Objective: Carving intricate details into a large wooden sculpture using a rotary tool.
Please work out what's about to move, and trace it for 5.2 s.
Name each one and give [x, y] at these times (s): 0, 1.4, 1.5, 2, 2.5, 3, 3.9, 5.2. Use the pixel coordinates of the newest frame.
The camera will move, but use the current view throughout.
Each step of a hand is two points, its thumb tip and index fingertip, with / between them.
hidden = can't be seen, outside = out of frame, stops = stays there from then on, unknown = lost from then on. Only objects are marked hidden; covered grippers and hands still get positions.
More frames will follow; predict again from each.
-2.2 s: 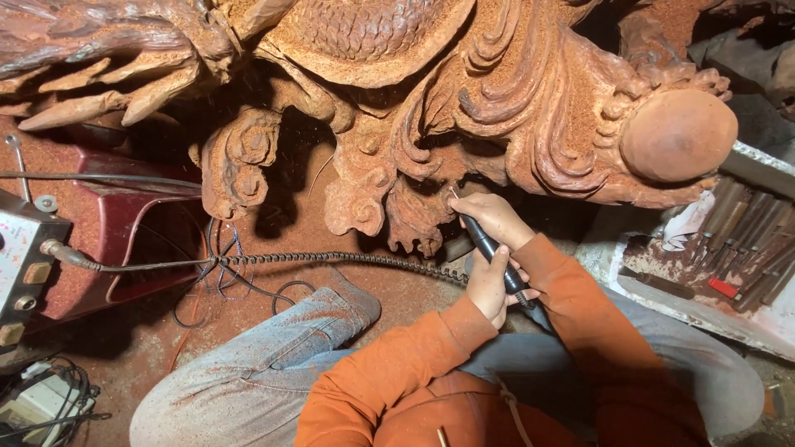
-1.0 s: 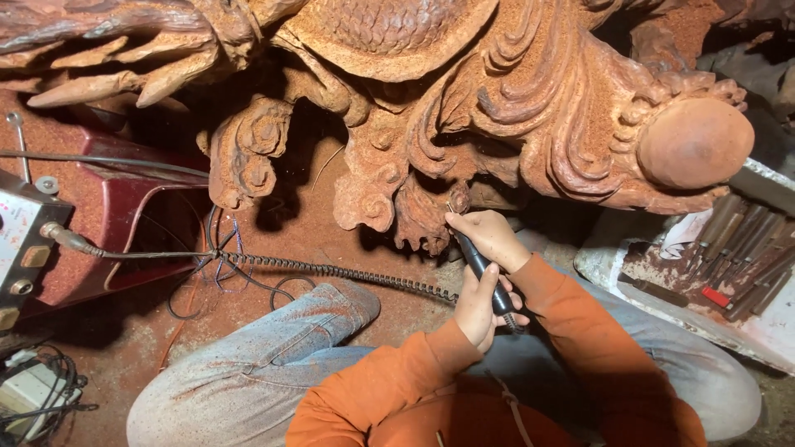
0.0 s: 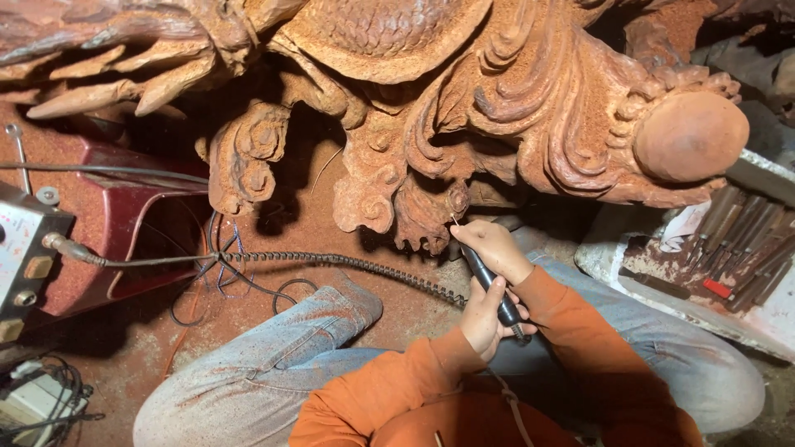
black rotary carving tool: [487, 279] [470, 266] [470, 265] [479, 263] [476, 264] [467, 267] [448, 271] [455, 268]
left hand: [498, 277]/[500, 275] [477, 261]/[480, 263] [478, 260]/[482, 261] [489, 264]/[486, 263] [488, 267]/[484, 264] [476, 271]/[473, 266] [456, 279]/[445, 261] [466, 269]/[448, 251]
right hand: [453, 229]/[461, 247] [444, 210]/[450, 233] [445, 208]/[451, 231] [458, 215]/[460, 239] [454, 220]/[457, 240] [450, 224]/[452, 242] [434, 236]/[440, 241] [439, 229]/[445, 233]

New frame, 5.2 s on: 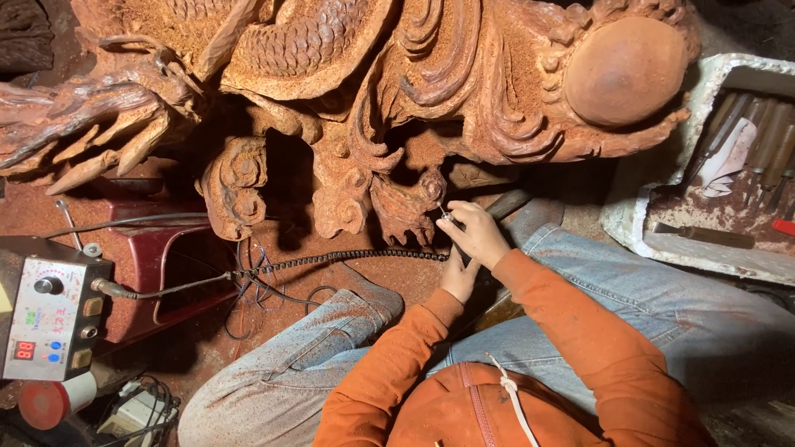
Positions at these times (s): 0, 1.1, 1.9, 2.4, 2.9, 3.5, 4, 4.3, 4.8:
left hand: [481, 254]/[464, 238] [483, 261]/[468, 244] [487, 264]/[480, 256] [489, 264]/[482, 254] [486, 266]/[481, 257] [496, 254]/[480, 240] [491, 251]/[474, 234] [492, 254]/[476, 236] [496, 255]/[482, 237]
right hand: [440, 221]/[450, 223] [431, 228]/[443, 233] [429, 227]/[442, 237] [429, 225]/[442, 236] [429, 228]/[441, 237] [446, 212]/[456, 218] stops

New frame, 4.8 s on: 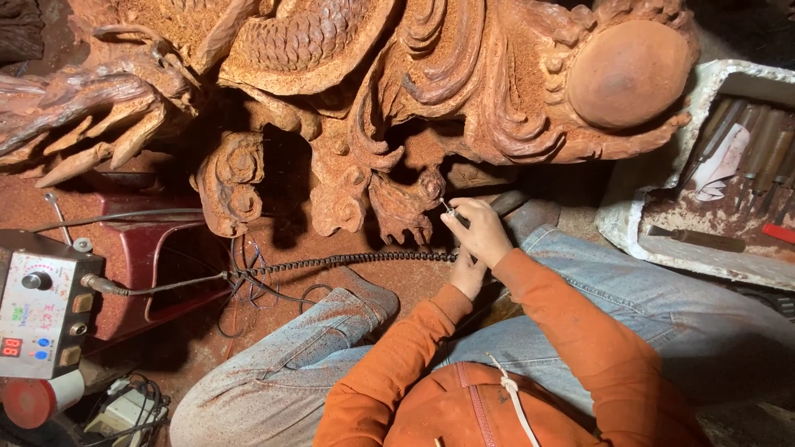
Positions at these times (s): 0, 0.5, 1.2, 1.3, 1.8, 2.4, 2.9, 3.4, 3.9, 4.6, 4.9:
black rotary carving tool: [475, 246] [476, 246] [472, 247] [474, 244] [481, 237] [484, 234] [486, 230] [494, 225] [497, 222] stops
left hand: [489, 255]/[476, 237] [493, 253]/[477, 233] [489, 252]/[478, 232] [491, 249]/[480, 231] [499, 247]/[488, 231] [504, 243]/[490, 227] [504, 245]/[492, 229] [515, 230]/[503, 219] [518, 230]/[511, 218] [521, 222]/[514, 211] [525, 223]/[520, 211]
right hand: [445, 215]/[455, 221] [446, 216]/[455, 222] [443, 221]/[455, 226] [445, 218]/[456, 224] [448, 210]/[459, 217] [452, 205]/[462, 213] [451, 205]/[462, 212] [452, 197]/[461, 203] [453, 191]/[462, 196] [446, 195]/[460, 196] [444, 197]/[461, 199]

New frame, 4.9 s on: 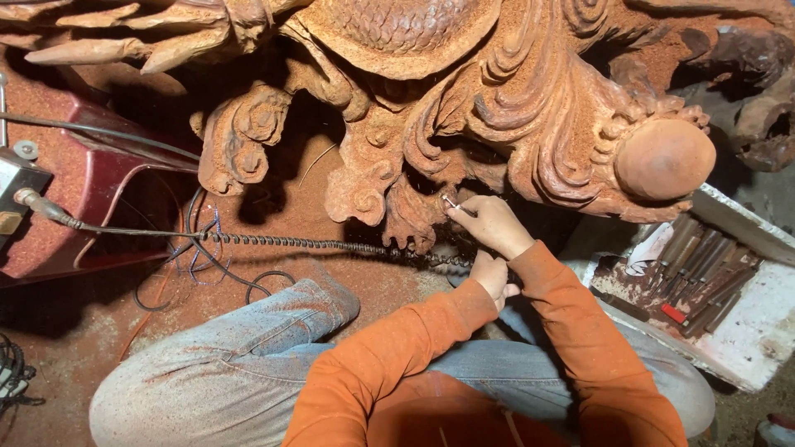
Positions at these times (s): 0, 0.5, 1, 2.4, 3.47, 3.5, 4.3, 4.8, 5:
black rotary carving tool: [491, 246] [499, 241] [498, 239] [473, 266] [445, 262] [444, 262] [444, 264] [439, 265] [448, 264]
left hand: [508, 255]/[498, 245] [515, 253]/[504, 244] [512, 252]/[500, 243] [489, 273]/[480, 271] [451, 269]/[447, 263] [450, 269]/[446, 263] [450, 271]/[443, 263] [448, 273]/[439, 264] [454, 280]/[445, 264]
right hand: [451, 212]/[460, 218] [457, 207]/[468, 215] [457, 204]/[467, 213] [457, 228]/[458, 242] [441, 222]/[445, 233] [441, 222]/[444, 233] [438, 223]/[445, 234] [432, 229]/[439, 235] [437, 233]/[446, 236]

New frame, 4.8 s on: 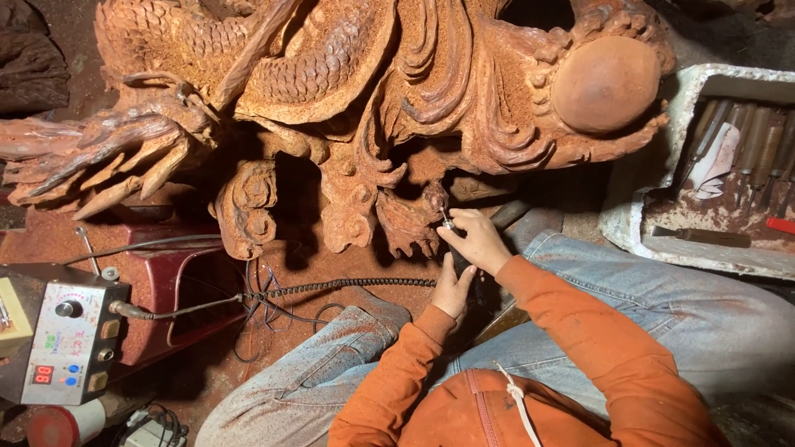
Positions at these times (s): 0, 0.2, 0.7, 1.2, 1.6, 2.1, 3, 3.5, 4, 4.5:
black rotary carving tool: [462, 261] [471, 258] [481, 256] stops
left hand: [475, 266]/[466, 258] [486, 269]/[475, 256] [492, 265]/[484, 250] [492, 266]/[484, 249] [494, 264]/[486, 247] [493, 264]/[485, 249] [493, 261]/[487, 247] [499, 264]/[496, 248] [494, 263]/[492, 250] [489, 262]/[491, 253]

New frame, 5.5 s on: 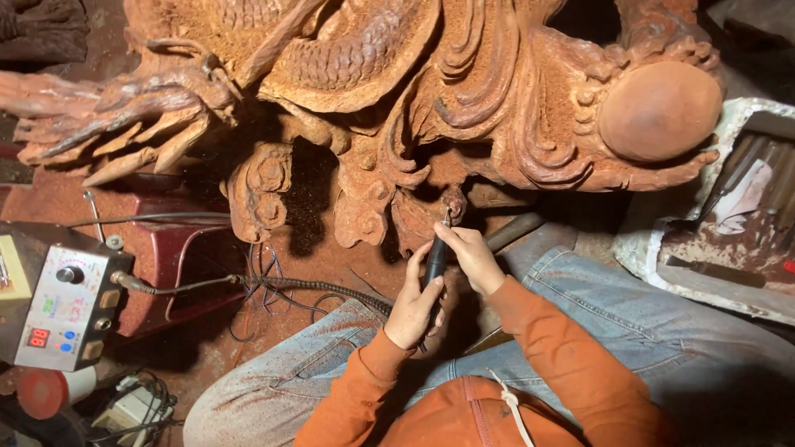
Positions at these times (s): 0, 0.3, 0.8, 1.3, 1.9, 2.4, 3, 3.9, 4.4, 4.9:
black rotary carving tool: [434, 273] [436, 269] [428, 271] [423, 266] [420, 266] [421, 266] [421, 268] [423, 262] stops
left hand: [435, 279]/[428, 248] [440, 274]/[430, 238] [432, 279]/[427, 244] [426, 274]/[421, 238] [422, 273]/[419, 238] [422, 275]/[420, 238] [425, 278]/[424, 240] [428, 270]/[423, 233] stops

